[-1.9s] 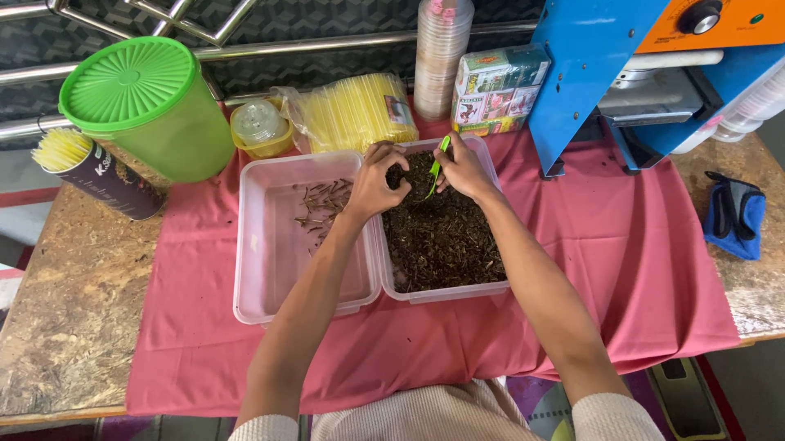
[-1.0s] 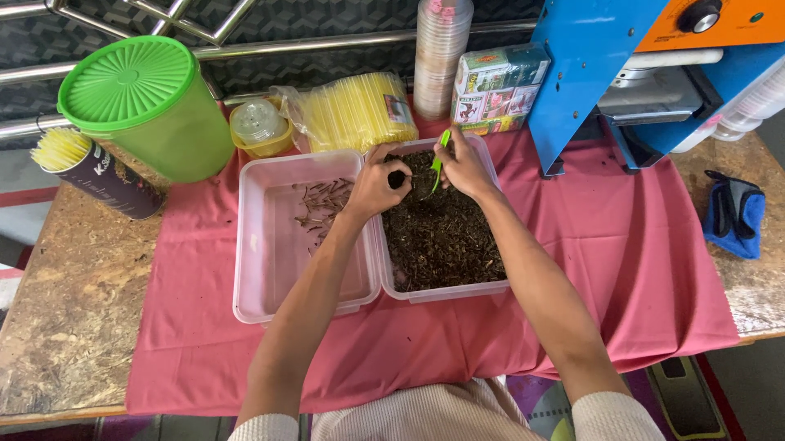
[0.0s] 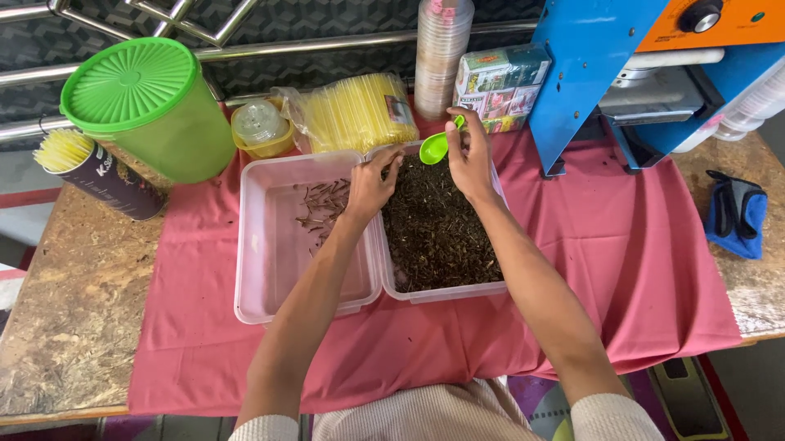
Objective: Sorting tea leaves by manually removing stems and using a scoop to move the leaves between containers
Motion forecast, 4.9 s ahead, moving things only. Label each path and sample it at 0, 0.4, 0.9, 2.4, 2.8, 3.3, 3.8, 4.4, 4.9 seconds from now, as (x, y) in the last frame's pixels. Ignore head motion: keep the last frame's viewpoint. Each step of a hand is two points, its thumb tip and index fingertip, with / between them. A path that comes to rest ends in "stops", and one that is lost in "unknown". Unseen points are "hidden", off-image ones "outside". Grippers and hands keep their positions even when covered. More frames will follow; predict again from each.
green plastic spoon: (440, 142) (438, 145) (438, 146) (437, 148) (437, 148) (426, 150) (435, 142) stops
left hand: (399, 159)/(407, 144) (403, 164)/(408, 158) (403, 168)/(405, 153) (401, 168)/(409, 164) (403, 170)/(408, 162) (406, 166)/(409, 165) (401, 168)/(407, 160) (403, 170)/(416, 162) (405, 174)/(415, 165)

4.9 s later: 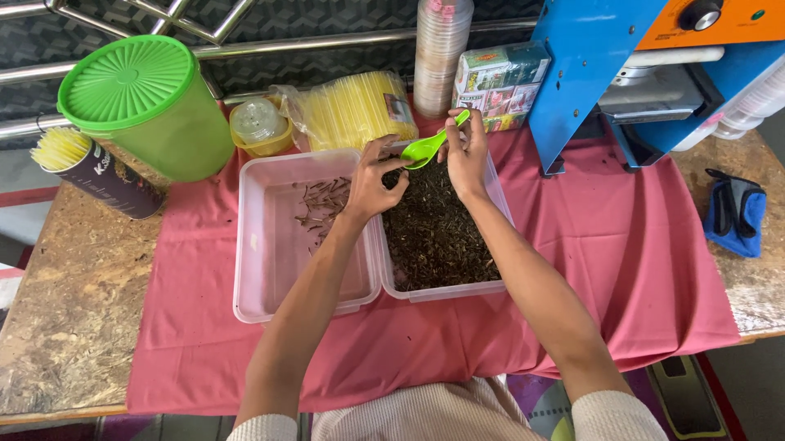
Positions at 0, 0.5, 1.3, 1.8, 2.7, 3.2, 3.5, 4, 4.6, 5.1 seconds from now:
left hand: (404, 172)/(414, 163) (411, 173)/(419, 161) (407, 161)/(410, 158) (402, 157)/(403, 156) (401, 157)/(400, 156) (402, 159)/(405, 159) (403, 159)/(405, 159) (402, 160)/(402, 159) (344, 176)/(340, 174) (322, 234)/(322, 228)
right hand: (453, 122)/(452, 113) (451, 122)/(451, 114) (457, 120)/(459, 111) (468, 117)/(468, 107) (465, 119)/(466, 109) stops

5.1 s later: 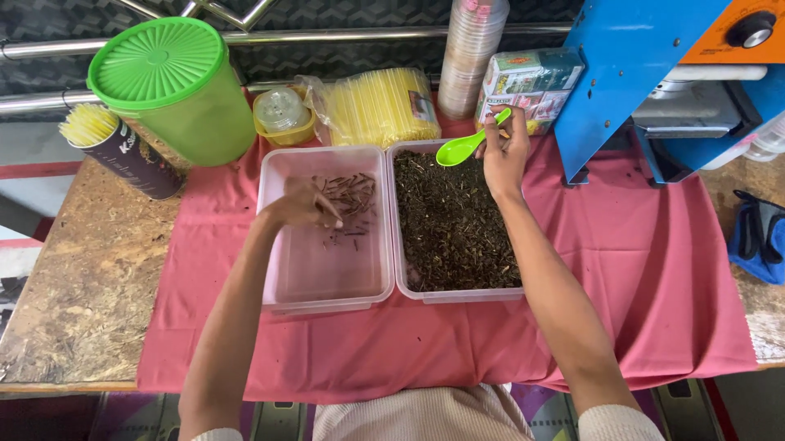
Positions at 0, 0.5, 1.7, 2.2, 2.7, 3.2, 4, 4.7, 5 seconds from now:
green plastic spoon: (472, 141) (480, 147) (463, 162) (486, 142) (476, 184) (461, 162) (475, 144) (482, 156) (482, 150)
left hand: (340, 229)/(340, 223) (364, 221)/(366, 216) (418, 181)/(411, 182) (419, 157)/(413, 152) (421, 162)/(425, 156) (417, 163)/(425, 160) (418, 169)/(429, 167) stops
right hand: (492, 121)/(492, 109) (493, 123)/(494, 110) (462, 140)/(457, 122) (474, 134)/(469, 120) (462, 168)/(464, 165) (461, 144)/(456, 148) (490, 123)/(488, 122) (492, 127)/(493, 127) (493, 126)/(494, 127)

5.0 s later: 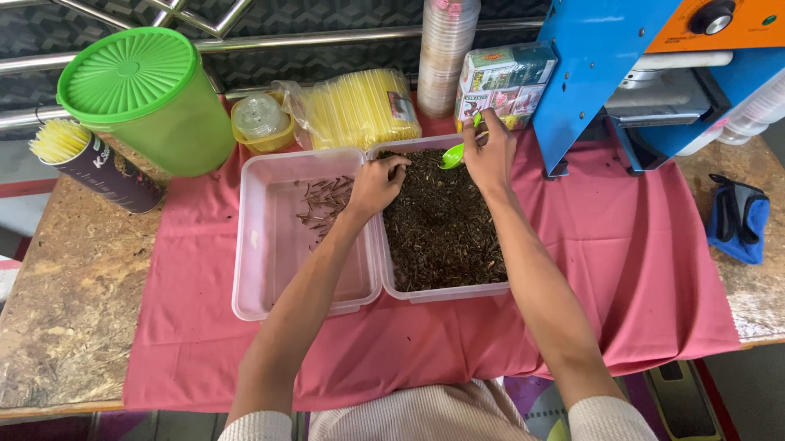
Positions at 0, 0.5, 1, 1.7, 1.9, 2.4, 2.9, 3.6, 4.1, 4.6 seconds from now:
left hand: (400, 170)/(410, 167) (400, 170)/(411, 167) (400, 170)/(412, 166) (410, 166)/(414, 156) (413, 170)/(417, 160) (413, 173)/(418, 170) (407, 168)/(411, 167) (397, 160)/(401, 157) (386, 152)/(385, 148) (349, 190)/(340, 190)

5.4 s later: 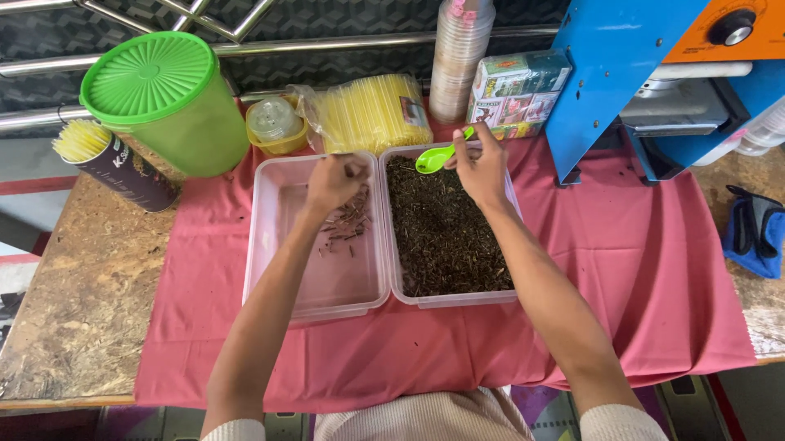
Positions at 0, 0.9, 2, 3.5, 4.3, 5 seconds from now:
green plastic spoon: (445, 152) (434, 157) (442, 153) (453, 149) (458, 148) (483, 132)
left hand: (368, 177)/(368, 169) (401, 180)/(406, 170) (402, 174)/(403, 167) (394, 167)/(396, 161) (397, 161)/(398, 163) (414, 163)/(410, 165)
right hand: (459, 136)/(458, 136) (444, 141)/(444, 136) (454, 137)/(452, 134) (466, 131)/(465, 126) (469, 130)/(467, 125) (477, 134)/(477, 133)

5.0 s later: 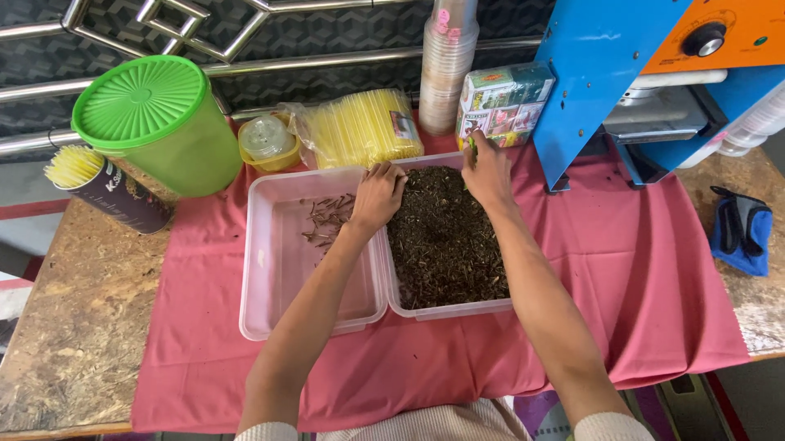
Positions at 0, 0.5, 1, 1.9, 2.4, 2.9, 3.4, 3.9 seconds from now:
green plastic spoon: (471, 145) (450, 163) (452, 162) (456, 180) (455, 177) (453, 176) (429, 239) (418, 265)
left hand: (405, 177)/(401, 179) (403, 172)/(398, 179) (402, 179)/(401, 177) (405, 182)/(405, 180) (367, 188)/(366, 192) (366, 229)/(349, 231) (399, 176)/(404, 163) (403, 172)/(405, 165)
right hand: (465, 147)/(466, 146) (447, 150)/(444, 152) (452, 144)/(448, 137) (449, 153)/(446, 150) (450, 148)/(446, 145) (449, 147)/(451, 147) (414, 232)/(408, 229) (418, 273)/(403, 274)

